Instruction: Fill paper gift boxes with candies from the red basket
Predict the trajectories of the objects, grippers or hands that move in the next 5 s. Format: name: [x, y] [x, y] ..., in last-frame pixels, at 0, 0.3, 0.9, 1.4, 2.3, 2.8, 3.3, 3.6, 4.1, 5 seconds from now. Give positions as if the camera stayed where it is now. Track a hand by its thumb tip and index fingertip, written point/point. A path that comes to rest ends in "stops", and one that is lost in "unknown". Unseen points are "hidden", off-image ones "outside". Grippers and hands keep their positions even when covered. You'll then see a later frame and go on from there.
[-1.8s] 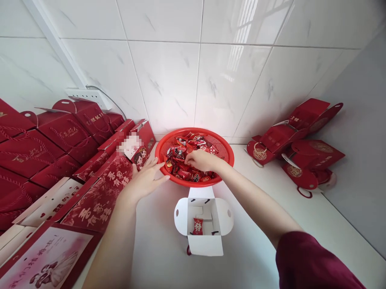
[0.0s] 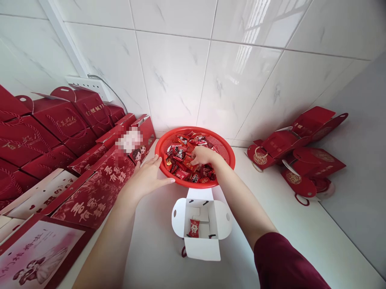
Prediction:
red paper gift box with rounded flaps and cord handles: [201, 222] [201, 222] [201, 222] [205, 224] [205, 227] [208, 227] [208, 223] [210, 223] [211, 221] [211, 232]
red and gold candy packet: [189, 162] [189, 162] [222, 193] [212, 208] [201, 234] [202, 221] [204, 218] stops
left hand: [175, 178]/[165, 156] [176, 178]/[171, 155] [202, 219]/[199, 207] [204, 251]/[198, 206] [208, 257]/[196, 203] [205, 257]/[191, 200] [205, 254]/[188, 194] [207, 254]/[201, 198] [207, 253]/[202, 200] [202, 260]/[197, 203]
right hand: [193, 164]/[197, 164] [191, 163]/[196, 167] [229, 191]/[225, 195] [220, 202]/[217, 208] [207, 230]/[202, 232] [216, 208]/[215, 218] [209, 169]/[207, 172] [205, 165]/[203, 163] [199, 165]/[199, 163] [208, 158]/[206, 155]

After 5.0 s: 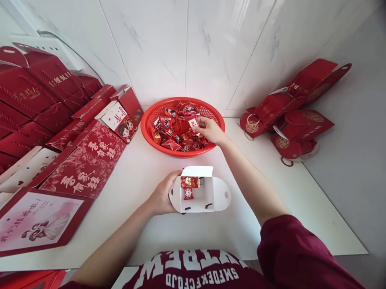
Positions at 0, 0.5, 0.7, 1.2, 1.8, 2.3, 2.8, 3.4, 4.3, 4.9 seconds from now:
red paper gift box with rounded flaps and cord handles: [197, 193] [193, 182] [192, 183] [195, 183] [195, 182] [192, 186] [198, 180] [199, 183] [199, 190] [195, 190]
red and gold candy packet: [190, 182] [189, 182] [189, 182] [188, 185] [191, 182] [189, 183] [197, 174] hidden hidden hidden
red and white candy packet: [194, 124] [205, 134] [201, 163] [198, 187] [201, 188] [200, 189] [201, 187] hidden hidden hidden
left hand: [187, 214]/[183, 171] [187, 203]/[185, 168] [186, 204]/[185, 167] [188, 203]/[191, 178] [189, 202]/[193, 178] [184, 197]/[186, 179] [166, 177]/[174, 192] [191, 202]/[190, 175] [190, 204]/[189, 172] [175, 184]/[180, 167]
right hand: [192, 127]/[191, 125] [207, 132]/[204, 129] [208, 161]/[199, 160] [204, 188]/[204, 195] [215, 171]/[197, 177] [194, 179]/[189, 187] [230, 160]/[225, 153] [218, 212]/[209, 179] [208, 198]/[201, 187] [212, 197]/[205, 185]

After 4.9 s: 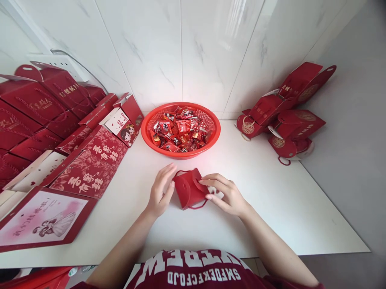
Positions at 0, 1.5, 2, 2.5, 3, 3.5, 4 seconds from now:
red paper gift box with rounded flaps and cord handles: [191, 189] [189, 193] [194, 186] [193, 186] [192, 186] [184, 189] [167, 189]
left hand: [173, 183]/[176, 167] [190, 193]/[192, 188] [192, 188]/[195, 188] [192, 188]/[192, 191] [184, 186]/[185, 180] [170, 181]/[170, 169] [163, 182]/[162, 166]
right hand: [207, 195]/[200, 183] [200, 187]/[198, 184] [203, 190]/[199, 190] [201, 188]/[200, 190] [208, 178]/[204, 174] [198, 191]/[191, 182] [193, 197]/[185, 196]

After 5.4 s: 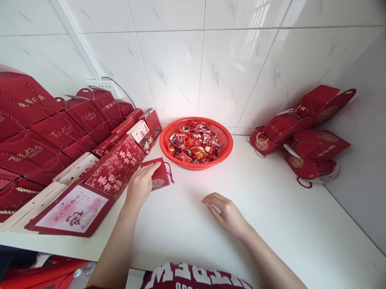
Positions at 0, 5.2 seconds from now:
left hand: [149, 175]/[159, 165] [87, 62]/[58, 40]

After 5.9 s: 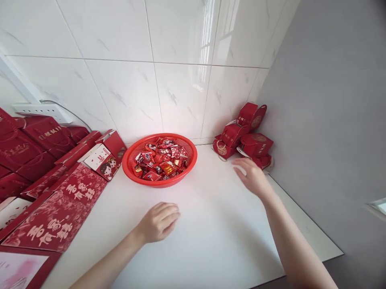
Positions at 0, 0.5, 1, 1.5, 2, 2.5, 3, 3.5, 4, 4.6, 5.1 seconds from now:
red paper gift box with gold emblem and slotted flap: [256, 145] [257, 145] [234, 168] [194, 208] [178, 209] [178, 208] [181, 212] [182, 209] [180, 209] [182, 212] [188, 218]
left hand: [173, 218]/[184, 214] [194, 215]/[198, 197] [187, 214]/[191, 201] [165, 197]/[172, 188] [168, 210]/[183, 204] [166, 205]/[159, 213] [167, 212]/[160, 223] [170, 207]/[163, 216] [171, 213]/[178, 207] [184, 240]/[184, 201] [190, 251]/[187, 202]
right hand: [236, 168]/[232, 165] [247, 150]/[249, 145] unknown

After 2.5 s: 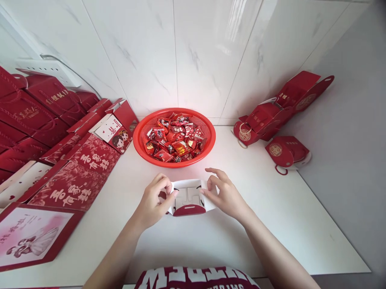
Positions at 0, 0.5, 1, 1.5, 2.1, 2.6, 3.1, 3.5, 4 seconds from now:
red paper gift box with gold emblem and slotted flap: [189, 197] [191, 199] [192, 196] [191, 198] [194, 203] [199, 208] [198, 202] [189, 191] [187, 189]
left hand: [176, 191]/[168, 197] [176, 195]/[168, 204] [179, 190]/[171, 198] [180, 197]/[188, 192] [193, 229]/[196, 188] [197, 236]/[198, 188] [196, 225]/[183, 172] [187, 212]/[180, 169] [185, 213]/[180, 169]
right hand: [203, 190]/[211, 192] [204, 187]/[210, 196] [208, 191]/[209, 205] [200, 195]/[197, 185] [201, 218]/[198, 176] [202, 201]/[198, 180] [210, 177]/[197, 186] [205, 146]/[200, 147] [186, 133]/[185, 137]

